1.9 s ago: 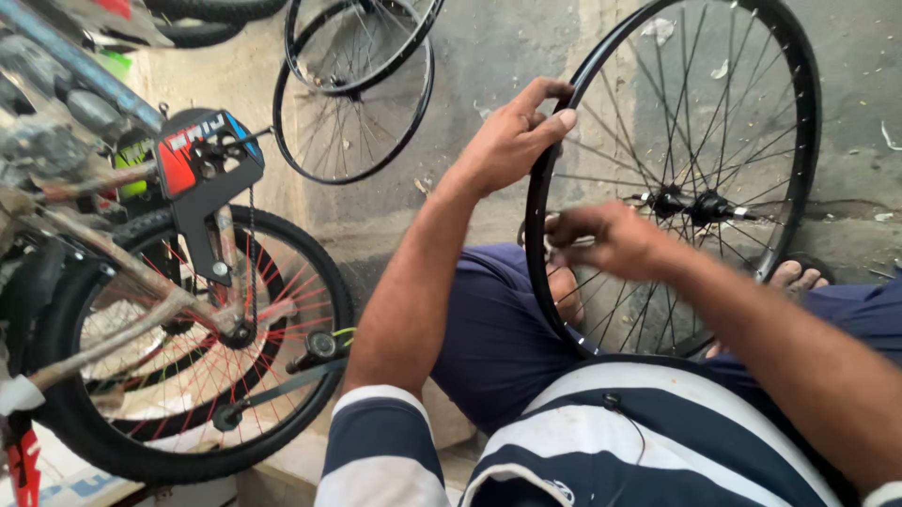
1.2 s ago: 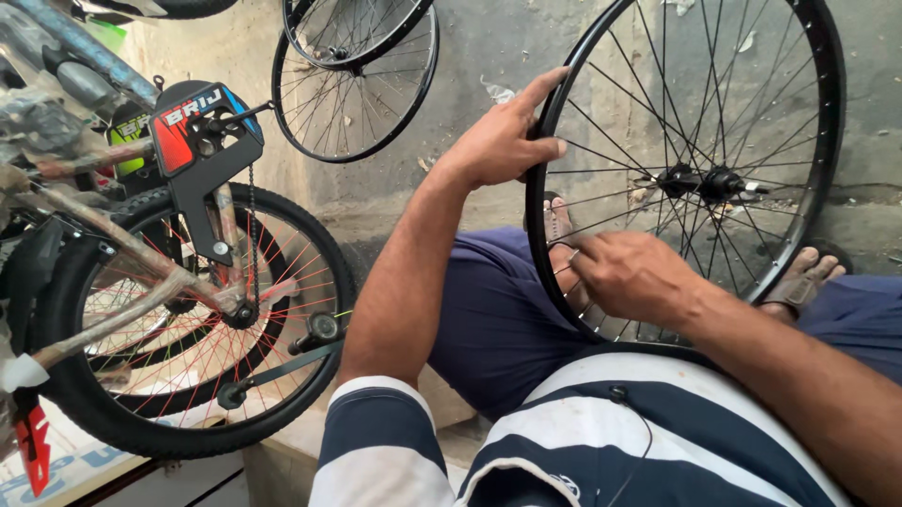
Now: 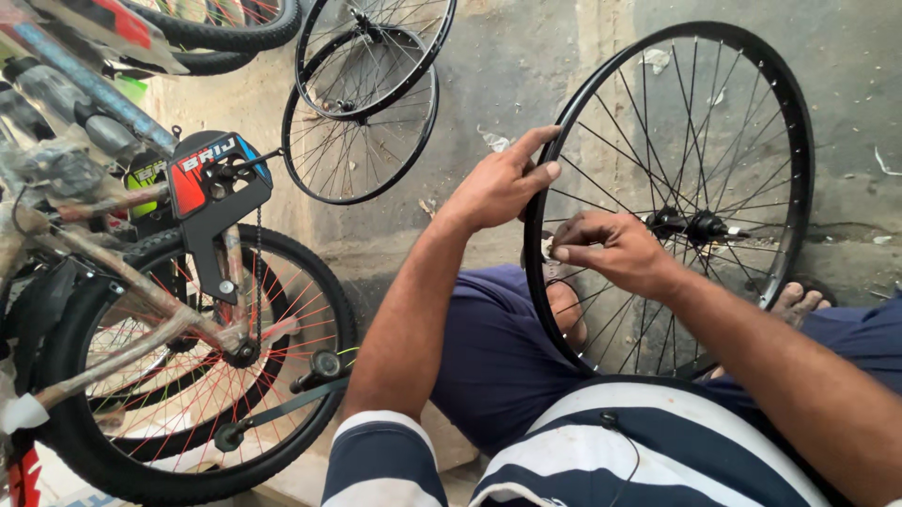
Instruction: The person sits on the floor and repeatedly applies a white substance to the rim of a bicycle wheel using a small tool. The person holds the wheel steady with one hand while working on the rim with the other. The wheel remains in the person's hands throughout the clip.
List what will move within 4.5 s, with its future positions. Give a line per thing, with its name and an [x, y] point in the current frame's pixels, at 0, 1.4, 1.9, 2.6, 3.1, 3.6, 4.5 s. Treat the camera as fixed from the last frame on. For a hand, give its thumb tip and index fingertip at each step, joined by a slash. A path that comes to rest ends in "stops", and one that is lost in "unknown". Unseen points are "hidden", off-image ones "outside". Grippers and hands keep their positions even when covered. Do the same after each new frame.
black spoked bicycle wheel: [672, 208] [653, 217] [661, 214] [666, 207] [669, 206] [670, 194] [672, 195]
left hand: [558, 167]/[558, 128] [557, 182]/[557, 146] [563, 179]/[563, 146] [566, 172]/[567, 137] [570, 169]/[571, 135] [573, 166]/[572, 129] [563, 163]/[561, 130]
right hand: [559, 259]/[554, 253] [548, 273]/[541, 249] [557, 276]/[552, 252] [556, 252]/[558, 238] [558, 251]/[562, 238] [565, 259]/[546, 237] [559, 255]/[554, 228]

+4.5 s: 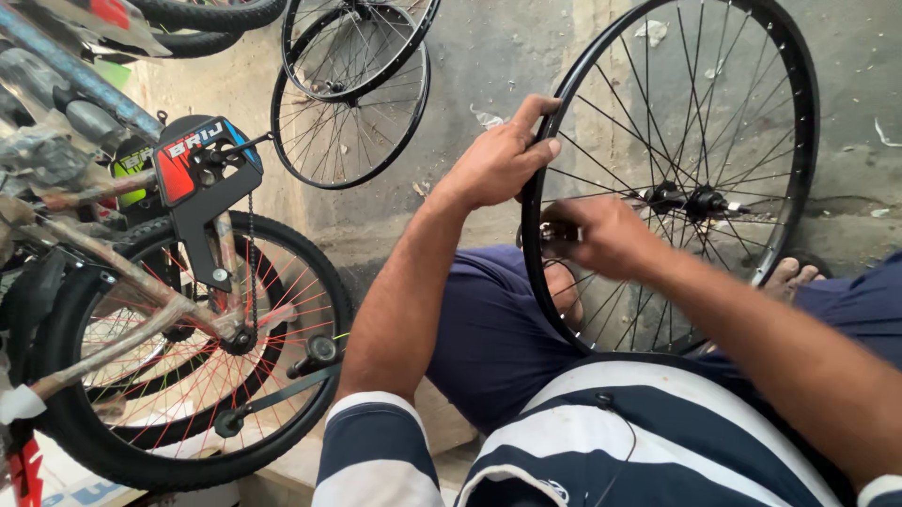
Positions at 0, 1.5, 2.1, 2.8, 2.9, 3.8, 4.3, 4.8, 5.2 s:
black spoked bicycle wheel: [672, 180] [691, 170] [685, 170] [687, 176] [688, 177] [687, 171] [684, 176] stops
small silver spoke wrench: [551, 235] [564, 274] [578, 263] [559, 244] [562, 249] [561, 243] [563, 241] [561, 248] [556, 255]
left hand: [553, 145]/[551, 108] [566, 140]/[564, 77] [560, 130]/[559, 76] [562, 155]/[562, 88] [562, 154]/[563, 87] [567, 128]/[569, 92] [564, 124]/[568, 96] [561, 131]/[564, 99] [560, 133]/[562, 103]
right hand: [548, 245]/[543, 216] [572, 279]/[556, 273] [586, 272]/[577, 260] [567, 254]/[561, 245] [561, 259]/[559, 242] [556, 249]/[559, 230] [555, 263]/[553, 236] [555, 279]/[533, 250] [563, 263]/[555, 247]

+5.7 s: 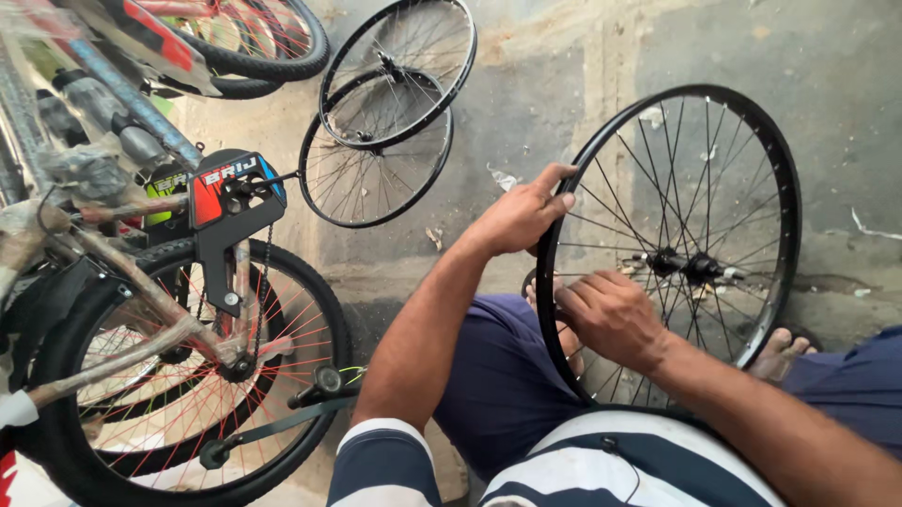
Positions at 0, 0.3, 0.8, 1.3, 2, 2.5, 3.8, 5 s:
black spoked bicycle wheel: [671, 253] [669, 255] [661, 259] [665, 259] [673, 271] [684, 264] [681, 273] [674, 272]
small silver spoke wrench: hidden hidden hidden [556, 316] [575, 319] [584, 300] [561, 302] [556, 319]
left hand: [569, 198]/[570, 174] [571, 195]/[574, 167] [566, 209]/[568, 183] [567, 211]/[569, 185] [560, 215]/[562, 194] [562, 240]/[571, 177] [574, 214]/[577, 188] [568, 219]/[570, 189]
right hand: [554, 306]/[555, 280] [559, 300]/[562, 277] [549, 317]/[556, 306] [559, 328]/[545, 295] [580, 327]/[581, 313] [588, 325]/[589, 309] [567, 319]/[568, 298] [554, 327]/[548, 300]

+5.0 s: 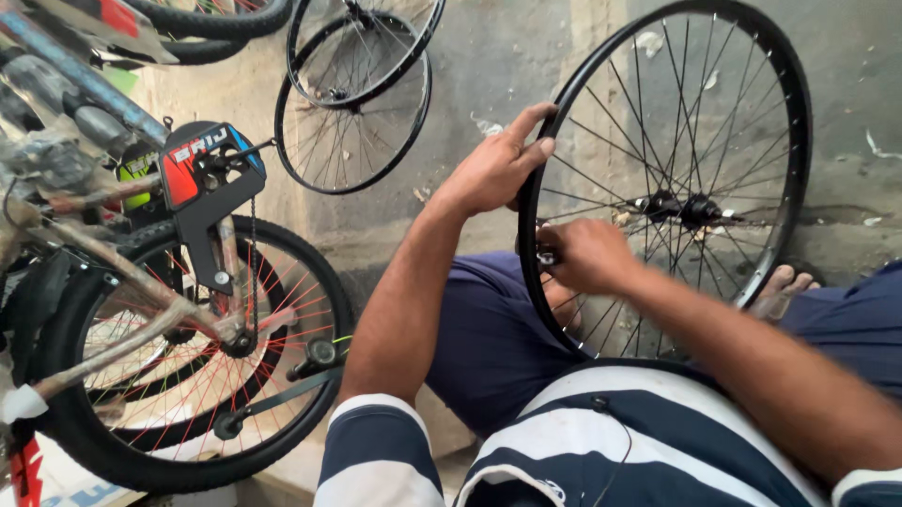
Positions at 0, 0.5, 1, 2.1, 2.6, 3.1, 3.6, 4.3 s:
small silver spoke wrench: [545, 256] [547, 262] [546, 258] [556, 296] [575, 285] [550, 241] [553, 246] [560, 246]
left hand: [549, 144]/[550, 111] [547, 145]/[549, 112] [551, 148]/[553, 109] [546, 191]/[558, 102] [556, 150]/[560, 110] [560, 150]/[564, 105] [555, 154]/[557, 108] [565, 144]/[569, 101]
right hand: [543, 264]/[536, 237] [549, 270]/[550, 249] [547, 274]/[532, 248] [577, 292]/[546, 288] [575, 290]/[568, 280] [554, 243]/[545, 236] [552, 255]/[553, 238] [545, 253]/[539, 227]

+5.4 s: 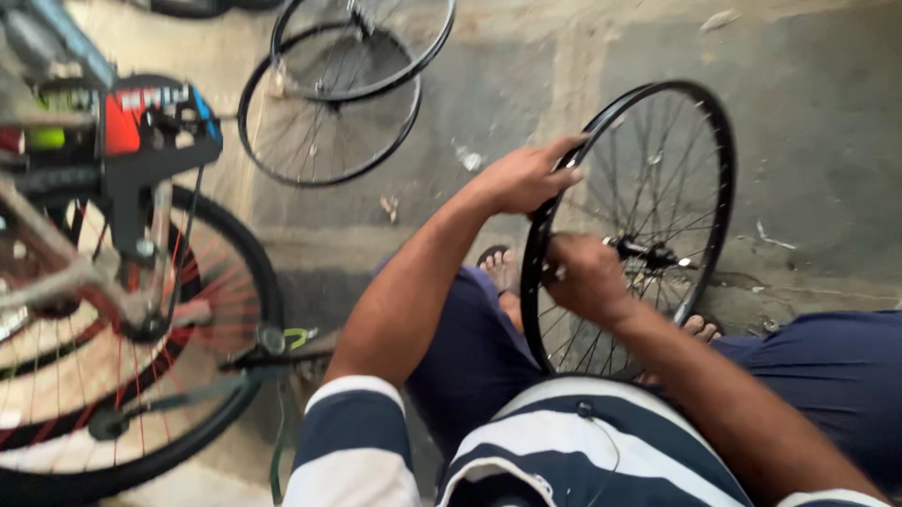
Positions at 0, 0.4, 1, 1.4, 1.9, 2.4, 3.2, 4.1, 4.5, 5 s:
black spoked bicycle wheel: [631, 242] [623, 233] [624, 239] [624, 236] [628, 253] [667, 266] [824, 206] [645, 251] [633, 246] [636, 236]
small silver spoke wrench: [554, 270] [562, 260] [561, 267] [559, 268] [559, 268] [574, 275] outside [700, 229] [585, 232] [528, 259]
left hand: [580, 176]/[585, 135] [590, 165]/[595, 128] [592, 161]/[597, 134] [607, 166]/[606, 132] [601, 171]/[606, 135] [620, 185]/[620, 150] [755, 192]/[802, 152] [564, 248]/[548, 205] [539, 284]/[513, 259] [521, 230]/[503, 216]
right hand: [547, 272]/[552, 260] [548, 263]/[556, 246] [562, 262]/[565, 257] [557, 276]/[540, 262] [555, 274]/[556, 252] [565, 283]/[571, 254] outside [710, 241]/[704, 226] [585, 247]/[583, 232] [535, 256]/[528, 250]

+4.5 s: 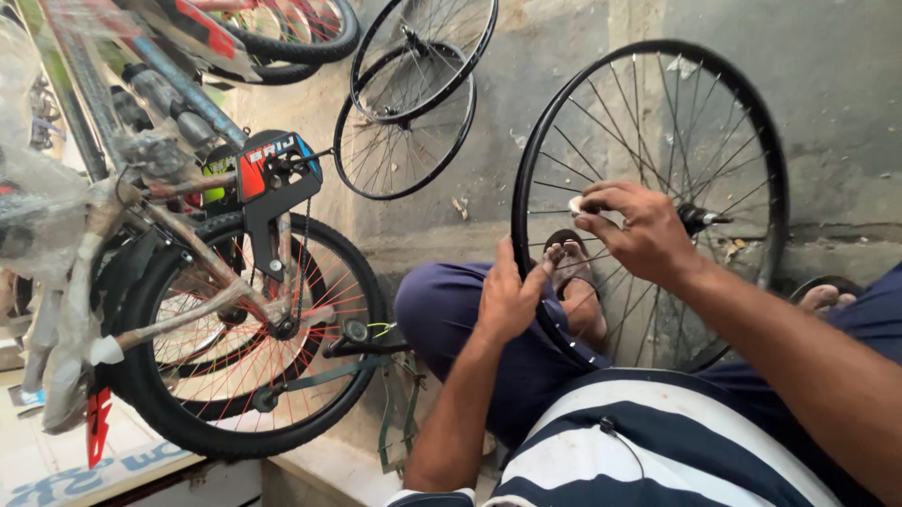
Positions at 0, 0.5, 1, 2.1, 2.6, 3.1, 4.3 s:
black spoked bicycle wheel: [651, 211] [650, 200] [623, 181] [617, 185] [622, 187] [616, 191] [642, 188]
small silver spoke wrench: [578, 206] [535, 240] [516, 230] [518, 241] [517, 241] [516, 247] [567, 213]
left hand: [547, 264]/[523, 242] [518, 213]/[510, 201] [519, 142]/[512, 112] [515, 134]/[507, 128] [513, 140]/[505, 134] [515, 140]/[510, 135] [516, 166]/[518, 114]
right hand: [577, 221]/[579, 206] [540, 236]/[537, 231] [521, 236]/[516, 230] [516, 250]/[512, 237] [514, 260]/[504, 236] [518, 250]/[520, 233] [576, 215]/[573, 209]

